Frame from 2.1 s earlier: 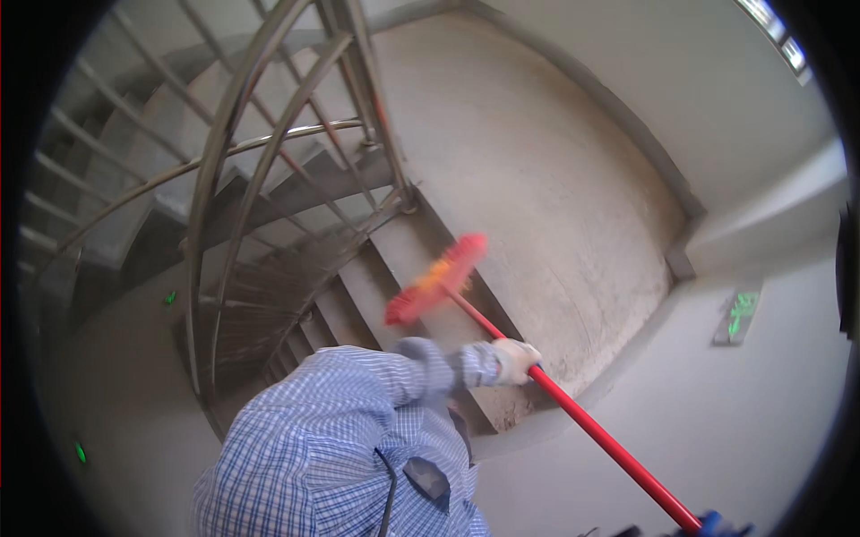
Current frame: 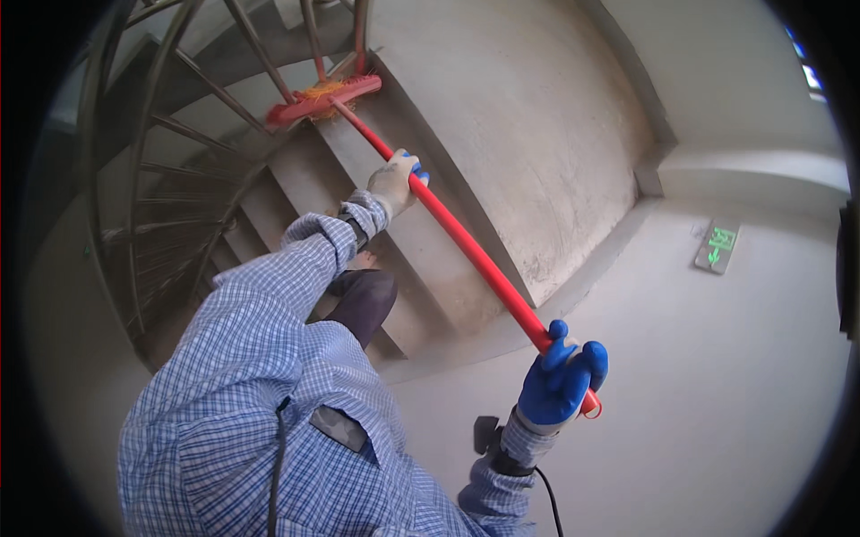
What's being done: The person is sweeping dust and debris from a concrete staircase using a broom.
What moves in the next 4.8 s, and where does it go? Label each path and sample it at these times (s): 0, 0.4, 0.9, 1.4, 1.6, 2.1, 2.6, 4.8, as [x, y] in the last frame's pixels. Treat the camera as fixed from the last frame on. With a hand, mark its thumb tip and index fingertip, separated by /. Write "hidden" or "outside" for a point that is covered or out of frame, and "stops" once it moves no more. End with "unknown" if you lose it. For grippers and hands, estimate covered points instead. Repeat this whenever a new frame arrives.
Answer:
red broom with orange bristles: [422, 192] [506, 429] [477, 461] [485, 468] [476, 434] [468, 433] [402, 324] [493, 436]
left hand: [418, 183]/[416, 175] [497, 414]/[498, 409] [468, 428]/[470, 425] [474, 428]/[476, 424] [463, 396]/[467, 395] [452, 394]/[453, 390] [382, 244]/[380, 241] [476, 408]/[478, 405]
right hand: [588, 373]/[594, 344] outside outside outside outside outside [437, 480]/[450, 481] outside

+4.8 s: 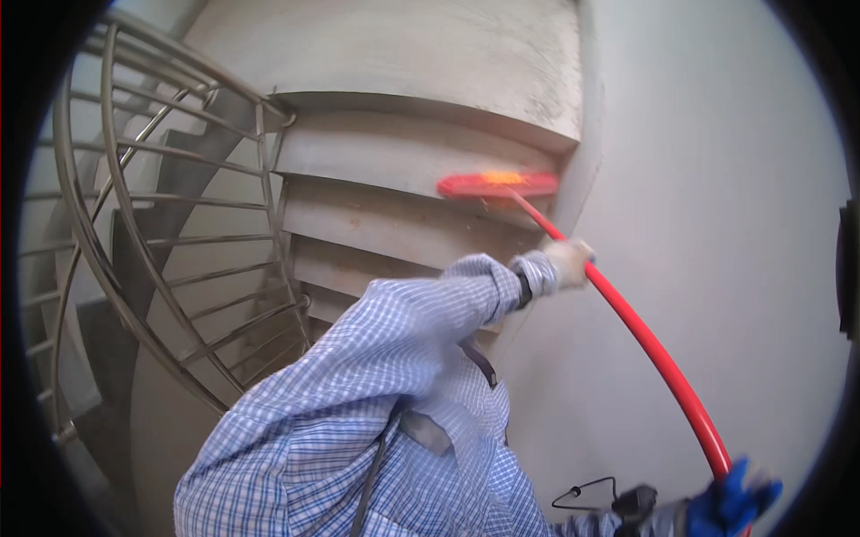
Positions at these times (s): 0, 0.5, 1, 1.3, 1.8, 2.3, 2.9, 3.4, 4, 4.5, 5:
red broom with orange bristles: [595, 277] [319, 235] [287, 228] [299, 238] [393, 284] [315, 242] [519, 403] [541, 396] [494, 393] [493, 380] [496, 432]
left hand: [581, 274]/[582, 270] [346, 236]/[343, 231] [338, 221]/[333, 214] [359, 236]/[359, 230] [456, 291]/[458, 286] [339, 219]/[335, 221] [536, 383]/[539, 379] [524, 392]/[531, 385] [519, 360]/[522, 358] [512, 348]/[513, 344] [503, 401]/[504, 396]
right hand: [744, 497]/[771, 463] [376, 256]/[371, 253] [319, 219]/[318, 202] [246, 234]/[209, 172] [334, 359]/[320, 299] [459, 280]/[454, 245] outside unknown

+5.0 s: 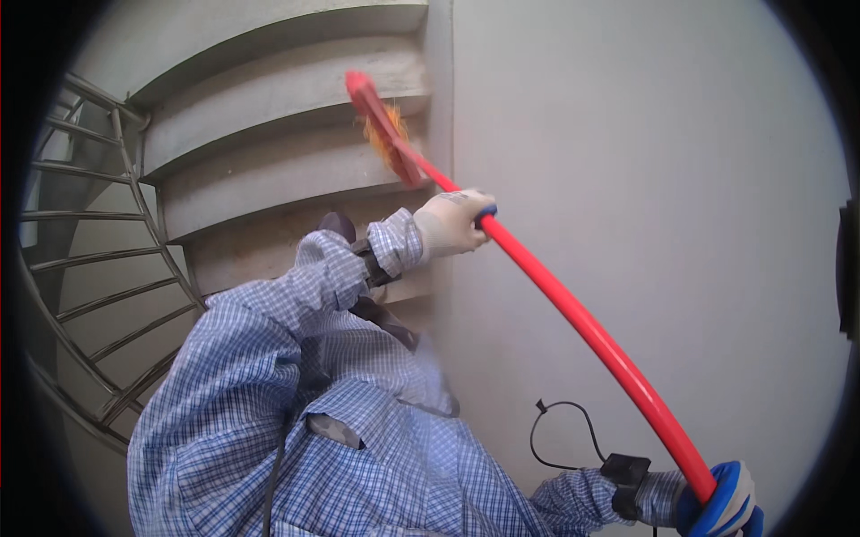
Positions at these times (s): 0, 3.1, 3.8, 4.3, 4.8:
red broom with orange bristles: [492, 227] [234, 236] [188, 250] [258, 232] [409, 233]
left hand: [479, 236]/[476, 230] [256, 233]/[251, 239] [218, 234]/[215, 236] [329, 216]/[330, 208] [421, 223]/[420, 218]

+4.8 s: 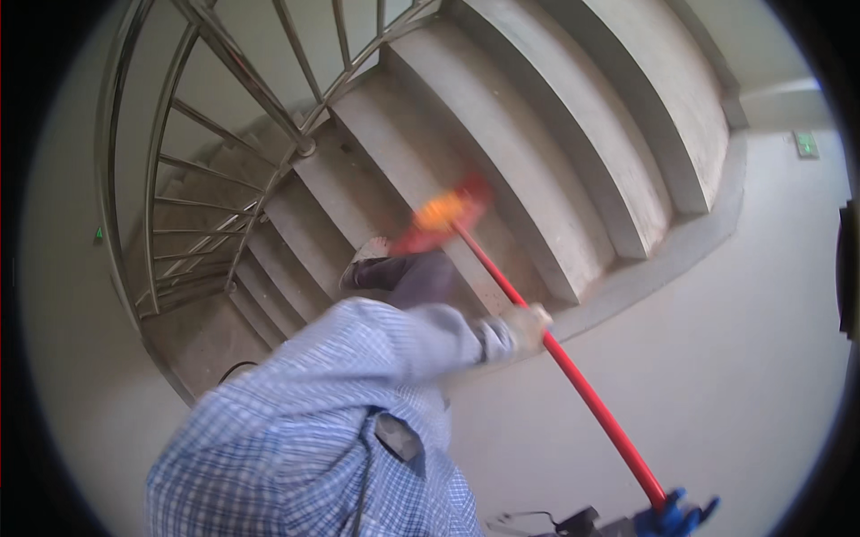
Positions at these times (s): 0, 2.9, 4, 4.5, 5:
red broom with orange bristles: [550, 342] [415, 301] [340, 296] [371, 324] [310, 233]
left hand: [540, 337]/[542, 333] [407, 297]/[408, 287] [403, 299]/[401, 289] [416, 335]/[417, 329] [348, 230]/[343, 226]
right hand: [699, 513]/[720, 497] [577, 458]/[587, 440] unknown

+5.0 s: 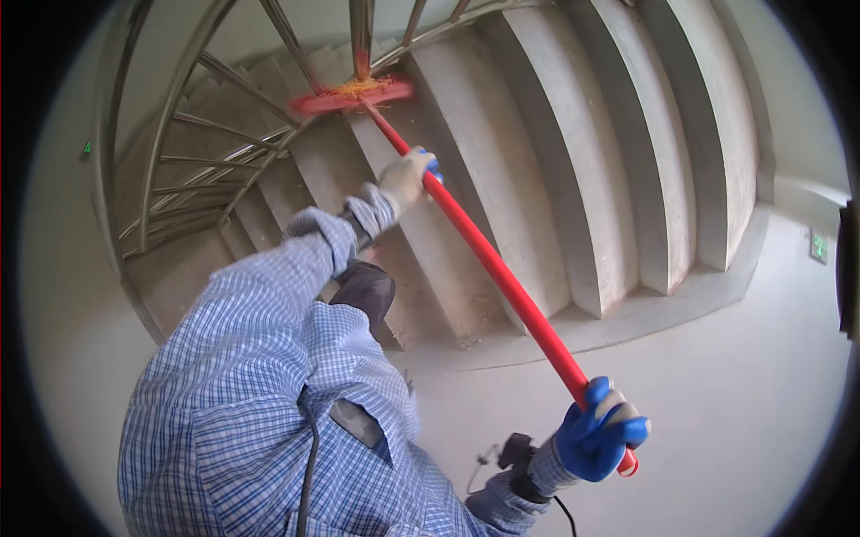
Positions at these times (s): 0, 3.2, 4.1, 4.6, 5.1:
red broom with orange bristles: [434, 187] [422, 430] [378, 300] [373, 291] [365, 278]
left hand: [441, 186]/[435, 180] [411, 428]/[413, 421] [396, 282]/[390, 276] [399, 276]/[395, 267] [394, 266]/[390, 258]

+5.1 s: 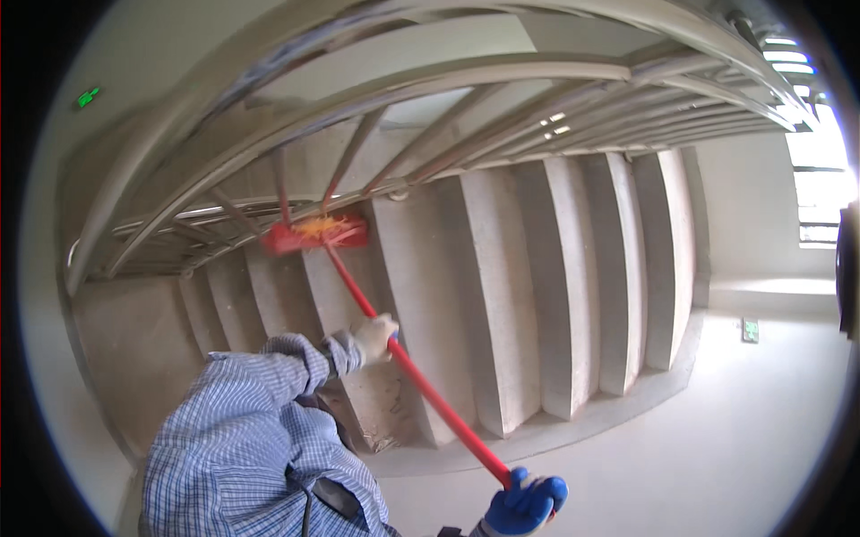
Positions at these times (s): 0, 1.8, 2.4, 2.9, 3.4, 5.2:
red broom with orange bristles: [396, 349] outside outside outside [356, 506] outside
left hand: [397, 349]/[394, 340] outside [399, 515]/[400, 515] [402, 497]/[405, 496] [328, 476]/[329, 468] outside

